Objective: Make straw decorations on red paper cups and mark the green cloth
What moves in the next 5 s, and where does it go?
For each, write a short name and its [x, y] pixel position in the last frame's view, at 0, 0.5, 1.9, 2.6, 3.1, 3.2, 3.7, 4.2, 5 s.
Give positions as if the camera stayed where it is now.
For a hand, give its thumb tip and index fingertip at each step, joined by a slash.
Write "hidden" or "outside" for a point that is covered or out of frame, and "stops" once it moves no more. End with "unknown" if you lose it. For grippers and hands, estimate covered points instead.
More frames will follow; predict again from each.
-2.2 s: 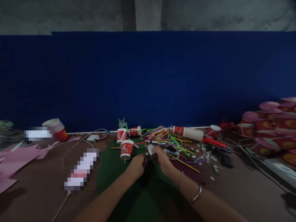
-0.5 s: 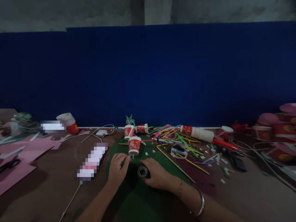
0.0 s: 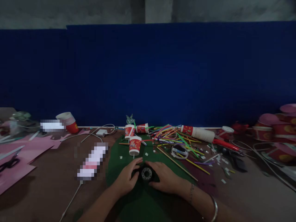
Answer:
small clear tape roll: [147, 174] [155, 174] [150, 187] [152, 173] [153, 176] [153, 175] [149, 171] [150, 172] [152, 168]
round green cloth: [149, 184] [149, 184] [155, 191] [156, 187] [158, 188] [157, 188] [155, 181] stops
left hand: [137, 174]/[142, 159] [139, 174]/[142, 158] [146, 166]/[153, 159] outside/[156, 174] [154, 195]/[154, 172] [148, 178]/[150, 165] [150, 178]/[152, 160] [149, 179]/[152, 157] [150, 174]/[155, 156]
right hand: [152, 185]/[145, 164] [159, 183]/[153, 164] [158, 199]/[148, 176] [163, 175]/[155, 162] [161, 173]/[154, 161] [161, 173]/[153, 161] [160, 172]/[151, 157] [182, 150]/[178, 144] [172, 140]/[169, 139]

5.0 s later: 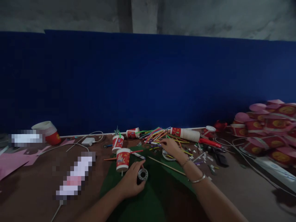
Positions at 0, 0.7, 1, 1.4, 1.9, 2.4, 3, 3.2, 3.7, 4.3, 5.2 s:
small clear tape roll: [143, 175] [143, 175] [144, 176] [144, 176] [143, 176] [142, 179] [142, 180] [142, 178] [146, 173] [148, 173] [151, 171]
white marker pen: [139, 155] [137, 146] [139, 143] [139, 144] [142, 146] [144, 157] [148, 161] [146, 159] [148, 155] [152, 151] [162, 146]
left hand: [141, 181]/[146, 162] [142, 183]/[144, 163] [144, 185]/[144, 163] [142, 184]/[143, 162] [142, 185]/[144, 162] [138, 175]/[142, 161] [146, 193]/[139, 166] [142, 185]/[140, 166] [145, 180]/[145, 162] [147, 180]/[148, 162] [151, 180]/[152, 164]
right hand: [163, 143]/[159, 143] [145, 152]/[142, 147] [148, 146]/[146, 146] [148, 146]/[144, 147] [147, 147]/[147, 146] [155, 155]/[153, 151] [149, 163]/[152, 161] [148, 166]/[150, 163] [151, 161]/[153, 160] [153, 160]/[156, 159] [159, 159]/[160, 158]

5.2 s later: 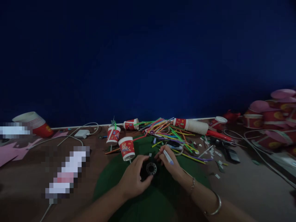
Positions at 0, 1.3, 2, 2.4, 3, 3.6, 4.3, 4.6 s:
white marker pen: [168, 157] [166, 162] [166, 148] [149, 152] [152, 152] stops
left hand: [151, 178]/[151, 161] [157, 194]/[157, 173] [155, 188]/[158, 175] [156, 189]/[158, 175] [150, 192]/[156, 176] [150, 191]/[155, 174] [153, 189]/[157, 175] [151, 186]/[156, 172]
right hand: [160, 155]/[161, 154] [159, 162]/[159, 158] [158, 146]/[155, 151] [142, 152]/[148, 157] [145, 150]/[149, 155] stops

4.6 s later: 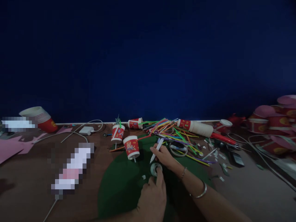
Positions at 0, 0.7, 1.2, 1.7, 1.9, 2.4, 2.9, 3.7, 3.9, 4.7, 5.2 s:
white marker pen: [156, 150] [157, 150] [158, 148] [158, 148] [158, 148] [158, 148] [157, 149] [144, 159] [144, 159] [147, 153] [152, 151]
left hand: [155, 185]/[160, 171] [154, 188]/[158, 173] [168, 201]/[169, 188] [165, 199]/[168, 187] [164, 197]/[168, 184] [156, 192]/[161, 173] [154, 191]/[159, 174] [160, 188]/[159, 173] stops
right hand: [150, 148]/[154, 153] [150, 148]/[154, 153] [151, 146]/[151, 148] [151, 146]/[151, 148] [151, 146]/[152, 148] [151, 146]/[151, 148] [151, 146]/[154, 151] [139, 162]/[144, 164] [139, 162]/[144, 164] [142, 154]/[147, 158] [147, 151]/[152, 157]

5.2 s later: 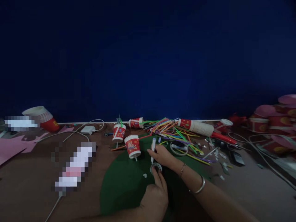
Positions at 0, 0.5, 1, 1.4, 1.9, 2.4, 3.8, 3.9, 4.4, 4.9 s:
white marker pen: [153, 150] [161, 151] [171, 160] [175, 168] [176, 171] [167, 173] [179, 191] [172, 204] [149, 192] [148, 190]
left hand: [159, 187]/[160, 173] [158, 187]/[159, 172] [157, 186]/[159, 171] [156, 186]/[159, 171] [156, 185]/[160, 171] [153, 182]/[158, 170] [159, 176]/[153, 173] stops
right hand: [148, 150]/[153, 156] [156, 150]/[160, 156] [163, 157]/[166, 163] [166, 162]/[170, 169] [169, 165]/[167, 169] [165, 174]/[158, 164] [170, 185]/[168, 185] [167, 199]/[165, 198] [150, 192]/[147, 187] [149, 189]/[146, 183]

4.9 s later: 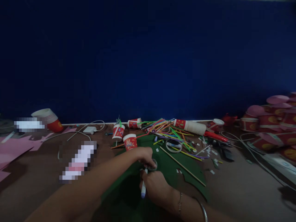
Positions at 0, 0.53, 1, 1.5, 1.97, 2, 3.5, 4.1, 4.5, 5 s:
small clear tape roll: [152, 165] [152, 165] [152, 165] [152, 165] [152, 165] [152, 165] [158, 166] stops
white marker pen: [144, 184] [147, 186] [159, 190] [168, 180] [174, 165] [175, 163] [171, 172] [167, 167] [164, 164] [164, 166]
left hand: [155, 171]/[148, 168] [155, 170]/[148, 168] [156, 169]/[148, 168] [156, 169]/[148, 168] [152, 169]/[147, 167] [152, 169]/[147, 167] [159, 172]/[159, 162] [156, 177]/[152, 152] [143, 170]/[146, 151] [144, 170]/[148, 152]
right hand: [145, 183]/[143, 178] [147, 188]/[146, 183] [160, 196]/[156, 190] [159, 180]/[163, 185] [166, 161]/[170, 171] [167, 161]/[170, 170] [170, 175]/[166, 168] [168, 174]/[161, 163] [163, 173]/[159, 160] [166, 176]/[157, 163]

